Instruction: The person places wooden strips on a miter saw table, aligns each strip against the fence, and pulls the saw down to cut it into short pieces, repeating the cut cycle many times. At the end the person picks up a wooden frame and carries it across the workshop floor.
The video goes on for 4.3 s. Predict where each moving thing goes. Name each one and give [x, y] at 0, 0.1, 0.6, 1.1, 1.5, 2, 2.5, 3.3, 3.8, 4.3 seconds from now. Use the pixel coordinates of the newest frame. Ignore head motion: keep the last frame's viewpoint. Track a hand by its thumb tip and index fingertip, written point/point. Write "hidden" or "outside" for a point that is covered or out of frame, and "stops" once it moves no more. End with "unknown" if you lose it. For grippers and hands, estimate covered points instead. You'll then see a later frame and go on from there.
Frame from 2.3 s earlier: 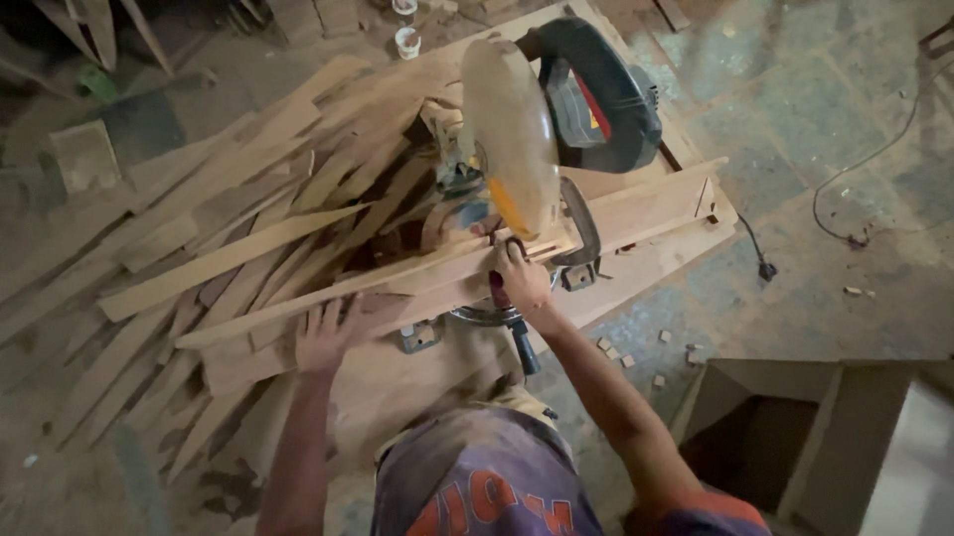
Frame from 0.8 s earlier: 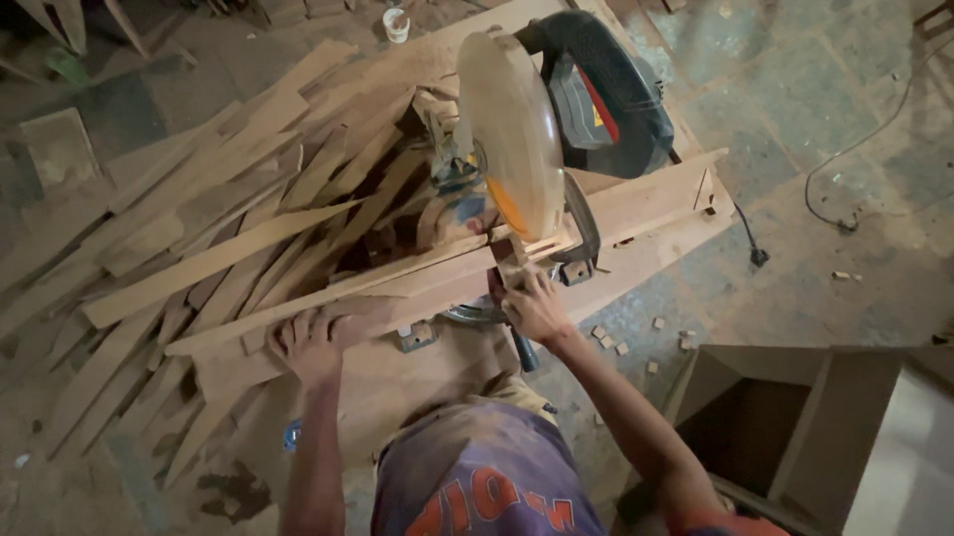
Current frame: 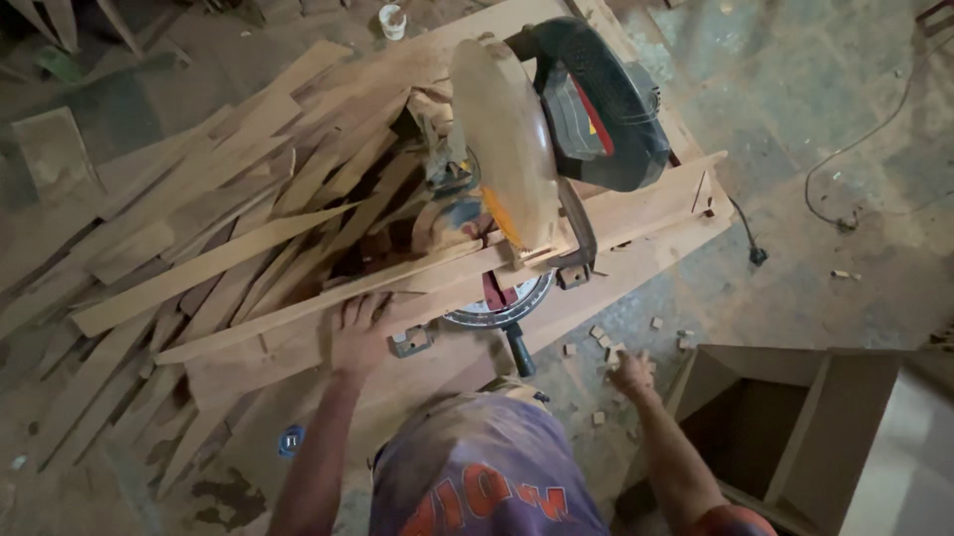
miter saw head with dark handle: [546, 134] [546, 134] [546, 134] [555, 138] [564, 213] [554, 233] [564, 148] [549, 123] stops
left hand: [380, 328]/[387, 302] [399, 322]/[399, 299] [425, 298]/[425, 277] [431, 297]/[430, 276] [431, 294]/[432, 275] [430, 295]/[433, 284] [429, 314]/[430, 275] [417, 309]/[423, 279] stops
right hand: [599, 363]/[613, 342] [618, 349]/[637, 328] [803, 179]/[804, 169] [590, 110]/[590, 109] [592, 273]/[597, 252] [578, 300]/[585, 280] [598, 147]/[594, 133] [724, 278]/[721, 285] [491, 275]/[494, 247] [493, 266]/[497, 243]

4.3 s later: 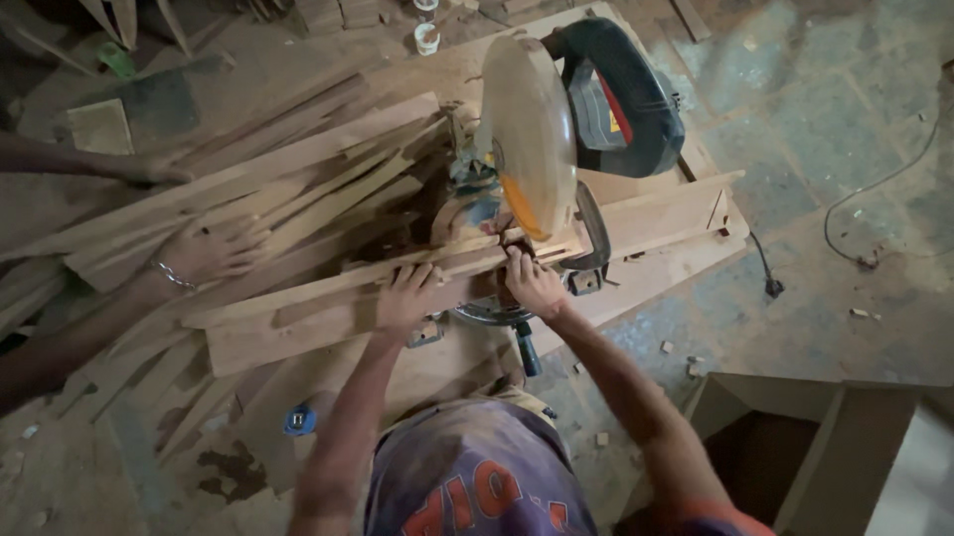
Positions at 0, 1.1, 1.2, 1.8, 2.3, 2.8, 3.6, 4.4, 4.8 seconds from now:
miter saw head with dark handle: [569, 128] [569, 128] [569, 128] [578, 129] [577, 220] [571, 232] [570, 125] stops
wooden strip: [391, 289] [412, 286] [411, 285] [412, 285] [409, 282] stops
left hand: [430, 299]/[435, 270] [452, 285]/[454, 264] [452, 282]/[453, 264] [455, 281]/[456, 264] [454, 294]/[459, 271] [453, 296]/[454, 280] [441, 295]/[443, 263] [437, 288]/[437, 265] [440, 283]/[438, 264]
right hand: [507, 264]/[513, 242] [768, 245]/[778, 241] [830, 194]/[839, 189] [601, 97]/[610, 100] [601, 263]/[613, 252] [598, 286]/[608, 268] [683, 53]/[661, 54] [524, 299]/[512, 272] [509, 260]/[508, 239]

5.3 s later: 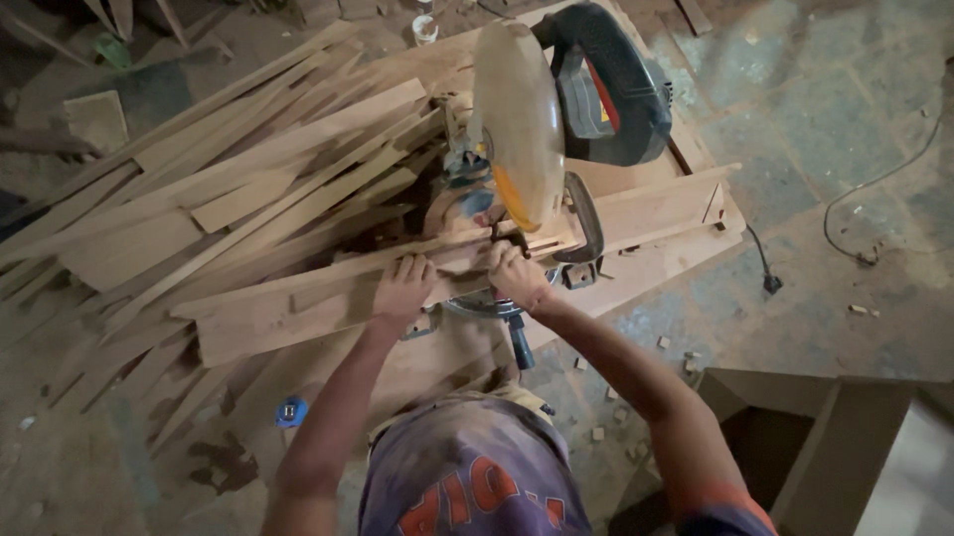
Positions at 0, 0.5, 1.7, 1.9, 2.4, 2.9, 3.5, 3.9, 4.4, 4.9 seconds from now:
miter saw head with dark handle: [559, 115] [559, 115] [559, 115] [559, 115] [559, 115] [566, 128] [562, 218] [569, 212] [569, 119] [563, 118]
wooden strip: [395, 280] [393, 285] [415, 277] stops
small wood block: [501, 256] [605, 343] hidden hidden hidden hidden hidden hidden hidden hidden
left hand: [421, 294]/[425, 263] [406, 287]/[399, 269] [439, 289]/[447, 261] [437, 295]/[448, 264] [439, 287]/[449, 261] [443, 287]/[451, 260] [446, 287]/[451, 268] [444, 289]/[449, 265] [444, 281]/[449, 254] [437, 281]/[446, 255]
right hand: [502, 259]/[506, 234] [601, 350]/[606, 353] [495, 262]/[498, 266] [529, 291]/[524, 298] [791, 180]/[789, 188] [594, 83]/[602, 97] [593, 270]/[599, 263] [597, 257]/[599, 252] [617, 68]/[607, 71] [787, 222]/[784, 243]

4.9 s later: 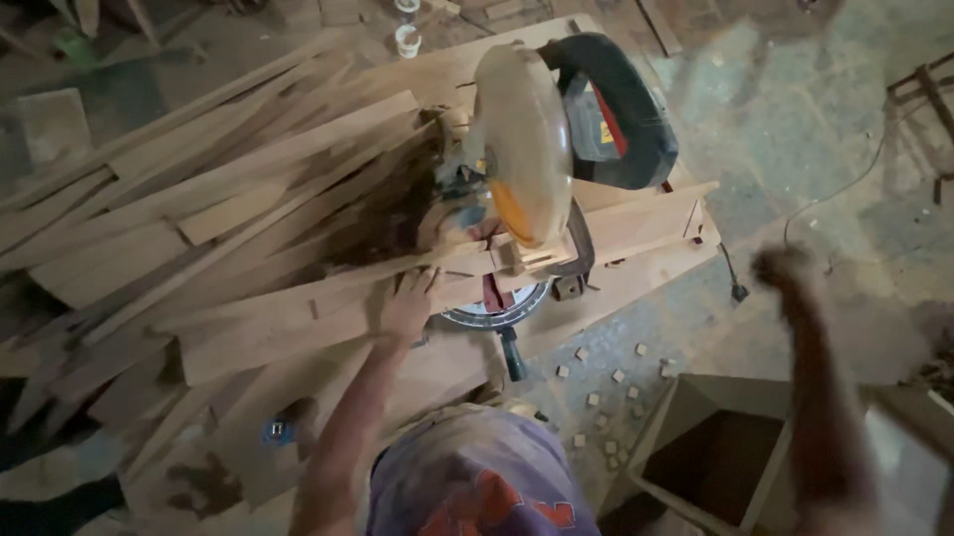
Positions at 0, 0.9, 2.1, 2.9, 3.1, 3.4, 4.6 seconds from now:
miter saw head with dark handle: [563, 137] [563, 137] [563, 137] [563, 137] [570, 134] [574, 182] [573, 157]
wooden strip: [405, 286] [399, 288] [418, 284] [427, 279] stops
small wood block: [499, 258] [499, 255] [591, 382] hidden hidden hidden hidden
left hand: [427, 293]/[437, 268] [431, 288]/[430, 269] [447, 290]/[451, 268] [448, 290]/[455, 264] stops
right hand: [764, 241]/[762, 260] [485, 277]/[496, 246] [582, 374]/[593, 383] [712, 74]/[695, 69] [600, 66]/[597, 77] [610, 180]/[618, 175] [605, 134]/[608, 126]

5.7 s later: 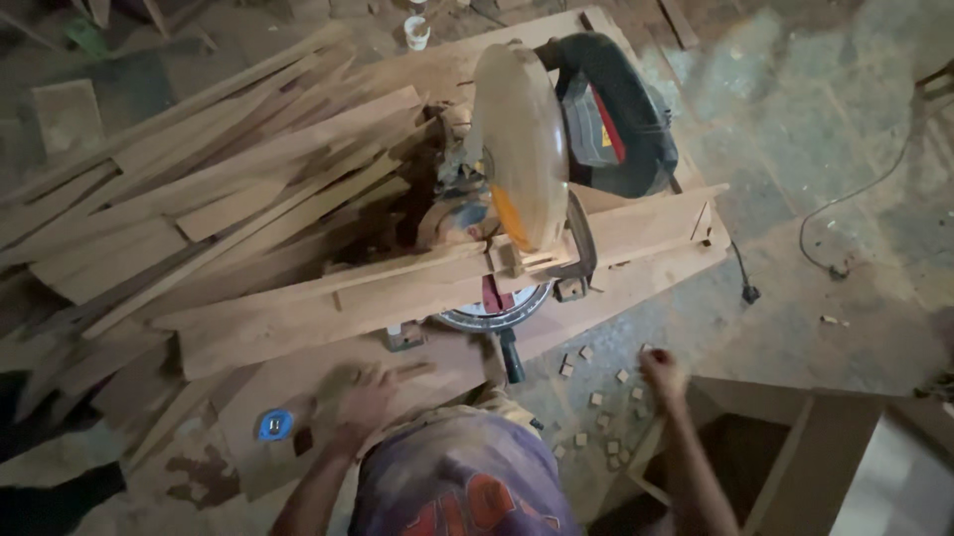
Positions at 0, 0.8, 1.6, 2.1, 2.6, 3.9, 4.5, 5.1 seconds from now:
wooden strip: [413, 283] [394, 297] [430, 291] [416, 292] [424, 283] [422, 278] [432, 275] [444, 297]
small wood block: [498, 259] [496, 258] [602, 361] hidden hidden hidden hidden hidden
left hand: [396, 390]/[394, 371] [359, 299]/[337, 292] [394, 294]/[374, 285] [392, 289]/[381, 286] [395, 288]/[386, 284] [391, 298]/[380, 280] [398, 305]/[393, 277] [410, 339]/[410, 320]
right hand: [641, 345]/[640, 345] [499, 270]/[497, 246] [594, 361]/[602, 359] [749, 186]/[756, 176] [601, 105]/[603, 113] [600, 98]/[599, 102] stops

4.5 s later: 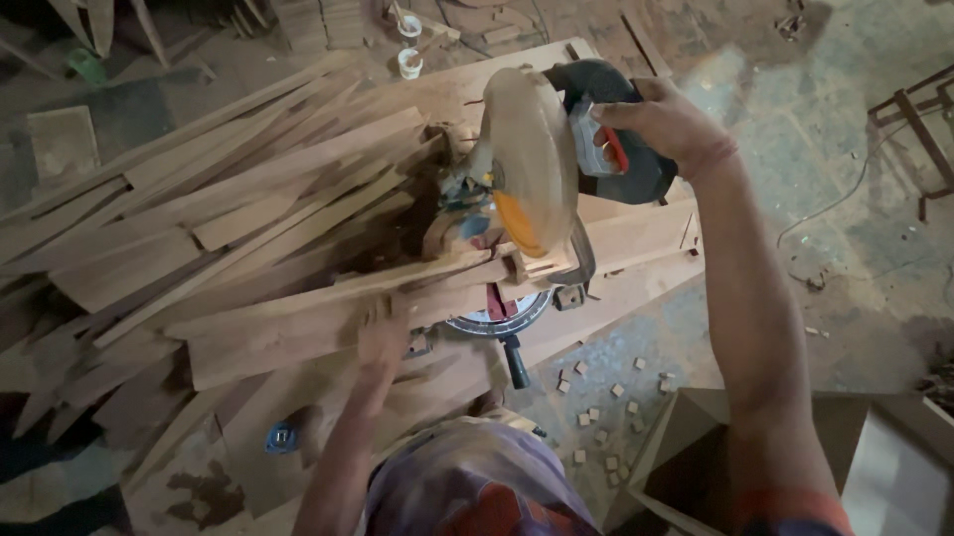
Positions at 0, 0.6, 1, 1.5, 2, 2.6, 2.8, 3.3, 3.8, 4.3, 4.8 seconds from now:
miter saw head with dark handle: [569, 152] [570, 153] [570, 152] [566, 155] [568, 156] [573, 156] [573, 168] [569, 232] [562, 253] [576, 161] [565, 141]
wooden strip: [432, 290] [444, 313] [434, 306] [479, 347] [437, 288] [443, 288] [442, 285] [442, 285] [442, 286] [434, 290] [427, 301]
left hand: [401, 318]/[397, 290] [413, 353]/[413, 334] [402, 365]/[406, 349] [435, 378]/[436, 362] [394, 315]/[392, 295] [414, 299]/[412, 292] [420, 296]/[415, 292] [420, 295]/[415, 294] [413, 299]/[413, 289] [398, 317]/[382, 290] [412, 319]/[394, 299]
right hand: [596, 112]/[596, 117] [597, 109]/[596, 115] [597, 109]/[596, 114] [595, 112]/[593, 116] [596, 112]/[595, 116] [601, 119]/[602, 122] [602, 139]/[602, 139] [597, 273]/[604, 259] [584, 308]/[592, 290] [609, 142]/[611, 130] [682, 89]/[658, 89]

